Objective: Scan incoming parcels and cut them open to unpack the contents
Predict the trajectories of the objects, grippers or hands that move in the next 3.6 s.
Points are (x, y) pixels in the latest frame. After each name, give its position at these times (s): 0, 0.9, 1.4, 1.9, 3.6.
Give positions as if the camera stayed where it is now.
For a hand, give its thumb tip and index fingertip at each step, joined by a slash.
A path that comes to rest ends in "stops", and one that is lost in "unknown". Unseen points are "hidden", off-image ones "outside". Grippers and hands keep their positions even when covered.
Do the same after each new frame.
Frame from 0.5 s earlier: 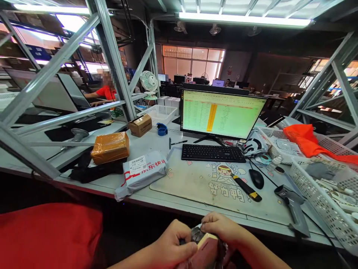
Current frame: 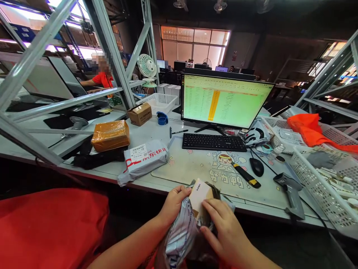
torn gray plastic mailer: (187, 228) (210, 221) (180, 236) hidden (198, 219)
flat cream box with brown strip: (200, 202) (193, 236) (187, 250) (207, 245) (235, 225)
left hand: (191, 187)/(184, 196) outside outside/(160, 257) unknown
right hand: (206, 225)/(202, 208) outside (200, 251)/(192, 243) (198, 213)/(205, 212) (248, 223)/(259, 236)

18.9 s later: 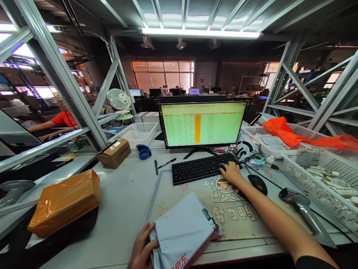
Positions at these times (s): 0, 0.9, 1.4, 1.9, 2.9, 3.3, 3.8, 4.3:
gray mailer with red lettering: (183, 232) (182, 234) (195, 234) (196, 236) (194, 259) (185, 268) (181, 246) (176, 257)
black and yellow utility knife: hidden (233, 266) outside (267, 217) (256, 220) stops
left hand: (155, 249)/(160, 247) outside/(159, 250) outside outside/(191, 266) outside outside outside outside
right hand: (225, 174)/(227, 169) outside/(231, 259) outside (268, 219)/(262, 215) (201, 260)/(186, 254) outside/(188, 260) outside outside

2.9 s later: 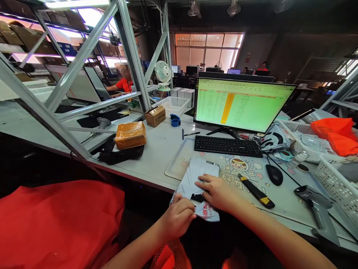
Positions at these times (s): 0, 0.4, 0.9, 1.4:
gray mailer with red lettering: (200, 187) (193, 188) (192, 180) (188, 183)
left hand: (192, 213)/(192, 219) (176, 211)/(173, 218) (168, 189)/(169, 185) (162, 183)/(163, 187)
right hand: (204, 191)/(195, 184) (204, 195)/(196, 187) (175, 188)/(173, 187) (167, 181)/(165, 186)

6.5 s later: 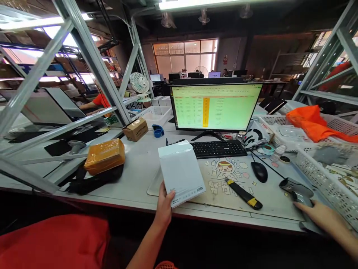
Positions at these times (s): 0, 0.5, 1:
white product box: (181, 173) (193, 172) hidden
left hand: (173, 189)/(169, 178) (186, 191)/(174, 178) unknown

